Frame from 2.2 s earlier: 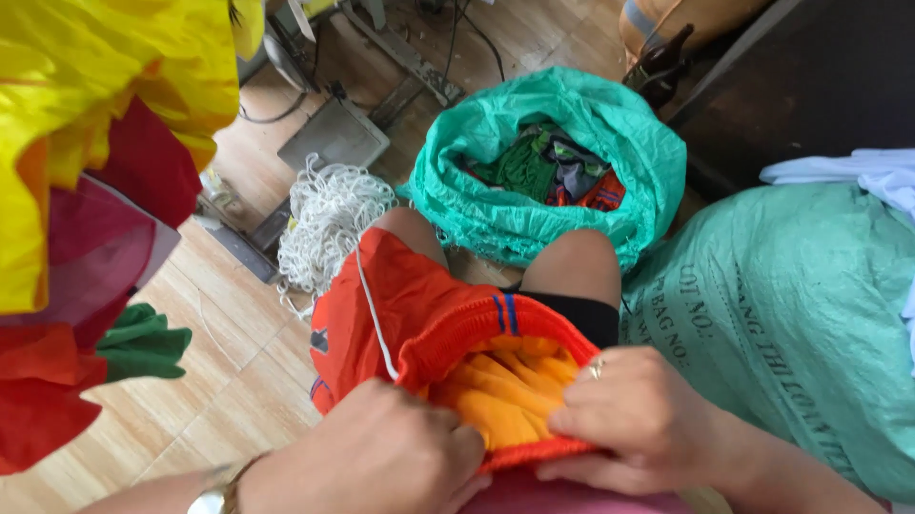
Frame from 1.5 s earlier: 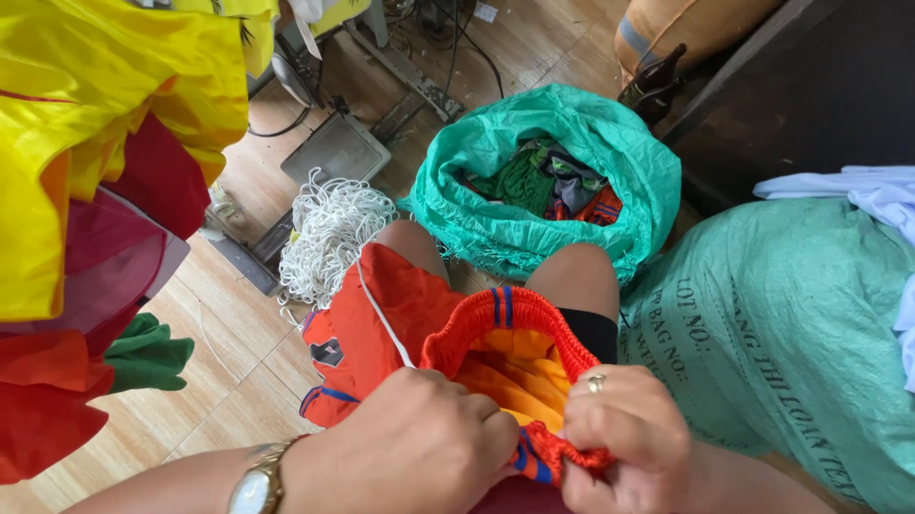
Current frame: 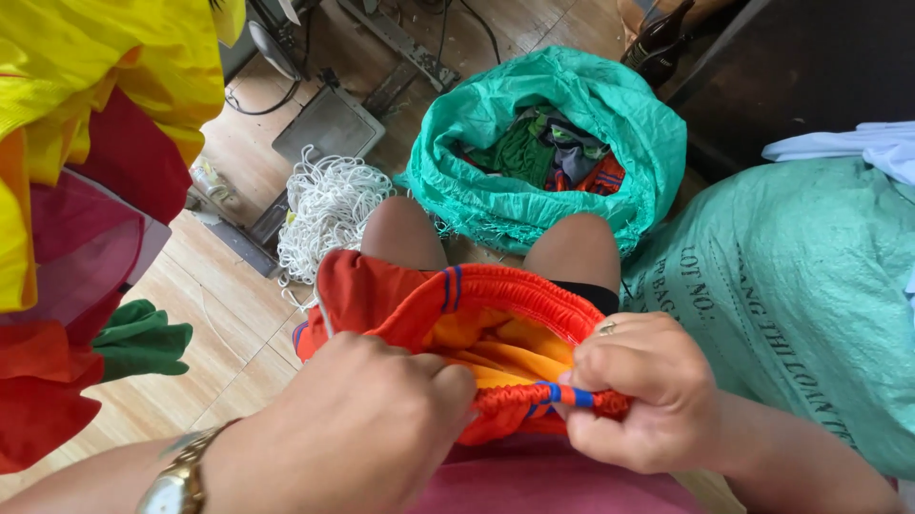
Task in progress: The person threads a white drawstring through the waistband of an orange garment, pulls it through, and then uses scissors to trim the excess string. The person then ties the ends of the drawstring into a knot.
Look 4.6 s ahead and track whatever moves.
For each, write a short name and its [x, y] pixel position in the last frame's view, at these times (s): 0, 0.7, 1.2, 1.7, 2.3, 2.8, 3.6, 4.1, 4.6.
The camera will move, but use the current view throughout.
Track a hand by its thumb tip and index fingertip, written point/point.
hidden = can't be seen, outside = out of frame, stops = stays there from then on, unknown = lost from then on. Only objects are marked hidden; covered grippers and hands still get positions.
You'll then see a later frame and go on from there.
orange shorts with blue stripes: [457, 336] [433, 333] [456, 335] [449, 326] [448, 332] [454, 323] [412, 377] [324, 408] [281, 407]
white drawstring: [325, 317] [326, 332] [334, 317] [313, 302] [331, 300] [345, 310] hidden hidden hidden
left hand: [450, 415]/[426, 418] [488, 428]/[458, 430] [493, 422]/[457, 422] [480, 411]/[429, 413] [498, 459]/[436, 447] [486, 416]/[463, 421] [332, 491]/outside unknown
right hand: [558, 397]/[579, 385] [509, 459]/[505, 386] [555, 418]/[571, 404] [569, 385]/[569, 371] [570, 452]/[571, 418] [572, 410]/[574, 386] [602, 406]/[586, 349] [547, 362]/[517, 357] outside/[332, 468]

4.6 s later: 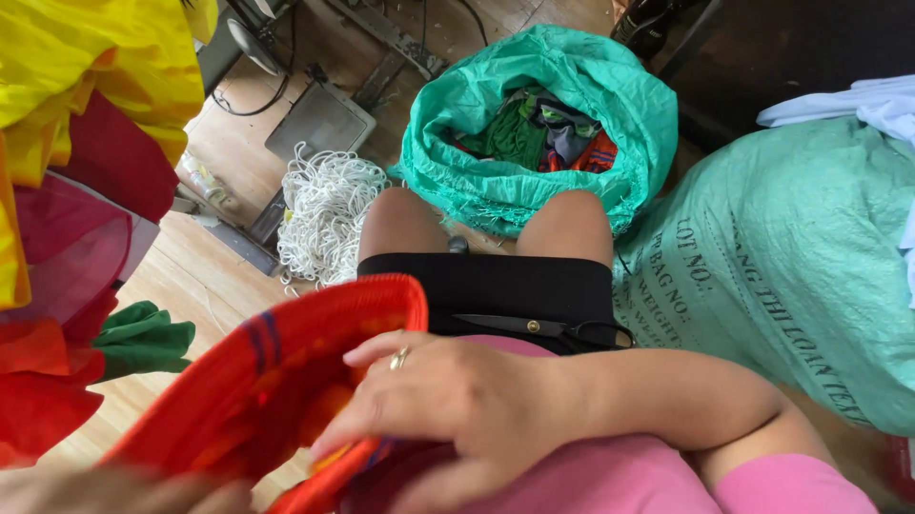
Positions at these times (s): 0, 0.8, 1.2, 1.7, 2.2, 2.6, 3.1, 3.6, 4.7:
orange shorts with blue stripes: [272, 393] [463, 345] [443, 361] [431, 349] [426, 358] [380, 299] [384, 318] [394, 327] [389, 315]
white drawstring: hidden hidden hidden hidden [456, 354] [384, 276] [386, 275] [398, 276] [513, 328]
left hand: outside [457, 358]/[409, 352] [481, 343]/[409, 321] [473, 334]/[405, 319] [512, 356]/[452, 334] [525, 268]/[469, 309] [478, 244]/[478, 315] [497, 232]/[494, 304] [529, 348]/[538, 329]
right hand: [395, 510]/[321, 447] [509, 334]/[543, 325] [532, 308]/[543, 302] [531, 328]/[537, 307] [558, 345]/[580, 331] [550, 343]/[577, 324] [532, 338]/[556, 318] [554, 338]/[579, 327] [578, 341]/[587, 323]

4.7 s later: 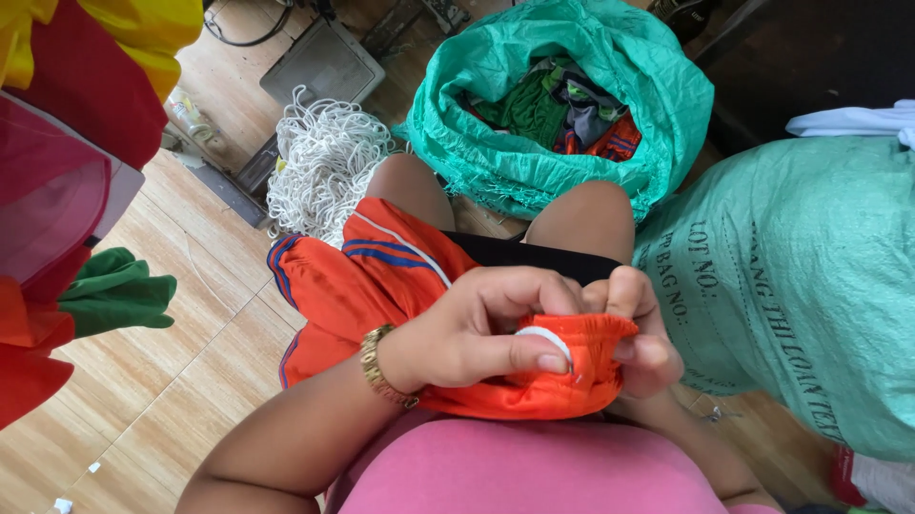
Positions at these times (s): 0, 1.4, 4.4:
orange shorts with blue stripes: [407, 307] [413, 291] [94, 67]
white drawstring: [543, 337] [411, 264] [276, 108]
left hand: [570, 368]/[578, 346] [524, 425]/[514, 356] outside
right hand: [609, 356]/[621, 338] [525, 351]/[513, 340] outside

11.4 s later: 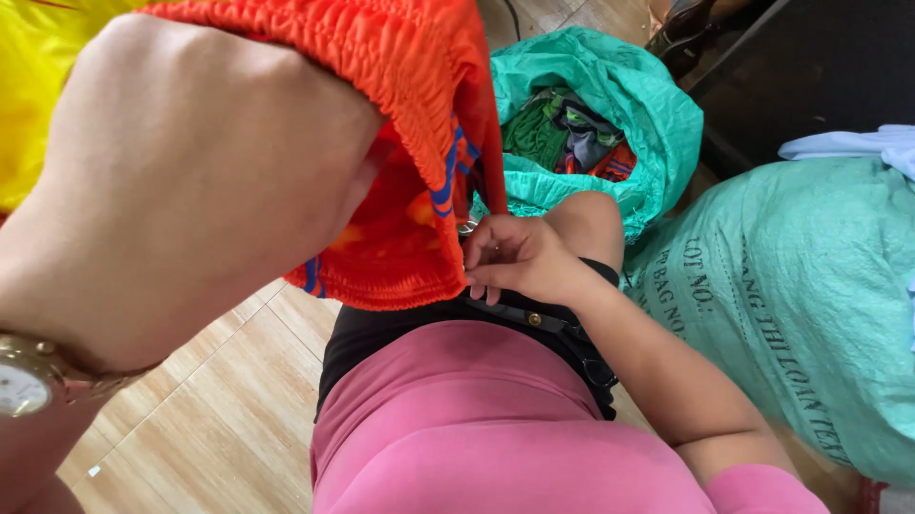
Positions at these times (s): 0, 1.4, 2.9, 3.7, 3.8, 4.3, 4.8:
orange shorts with blue stripes: [407, 157] [405, 216] stops
white drawstring: [469, 243] [595, 128] [534, 210] [518, 201] [518, 201] [532, 214] [518, 201]
black scissors: [540, 321] [540, 321] [540, 321] [659, 376] [670, 346] [611, 271] [619, 282]
left hand: [339, 141]/[214, 153] [319, 332]/[226, 347] [559, 200]/[563, 186] [512, 173]/[505, 187] [513, 172]/[505, 188] [530, 201]/[522, 215] [499, 196]/[500, 212]
right hand: [465, 278]/[473, 265] [654, 139]/[646, 159] [564, 191]/[562, 165] [660, 421]/[661, 404] [673, 414]/[677, 404] [644, 367]/[610, 366] [609, 379]/[623, 377]

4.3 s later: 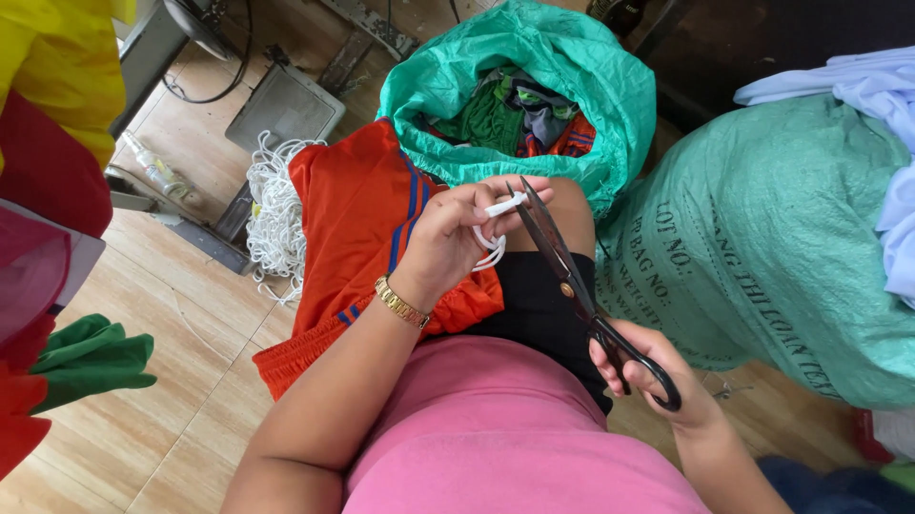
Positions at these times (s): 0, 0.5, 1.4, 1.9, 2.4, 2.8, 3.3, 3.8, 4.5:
white drawstring: [490, 231] [472, 225] [534, 318] [497, 270] [525, 293] [504, 283] [536, 282] [550, 290] [548, 277]
black scissors: [575, 297] [586, 305] [584, 289] [567, 254] [567, 254] [567, 254] [572, 276] [594, 282] [607, 327]
left hand: [486, 218]/[480, 235] [452, 222]/[455, 239] [504, 324]/[511, 339] [489, 268]/[501, 270] [530, 303]/[537, 300] [523, 283]/[523, 268] [546, 263]/[543, 257] [562, 280]/[560, 273] [532, 251]/[527, 277]
right hand: [629, 367]/[597, 363] [599, 376]/[613, 369] [573, 355]/[591, 333] [587, 331]/[600, 312] [544, 294]/[547, 263] [526, 269]/[531, 253] [575, 354]/[593, 338] [605, 344]/[600, 323] [666, 428]/[631, 359]

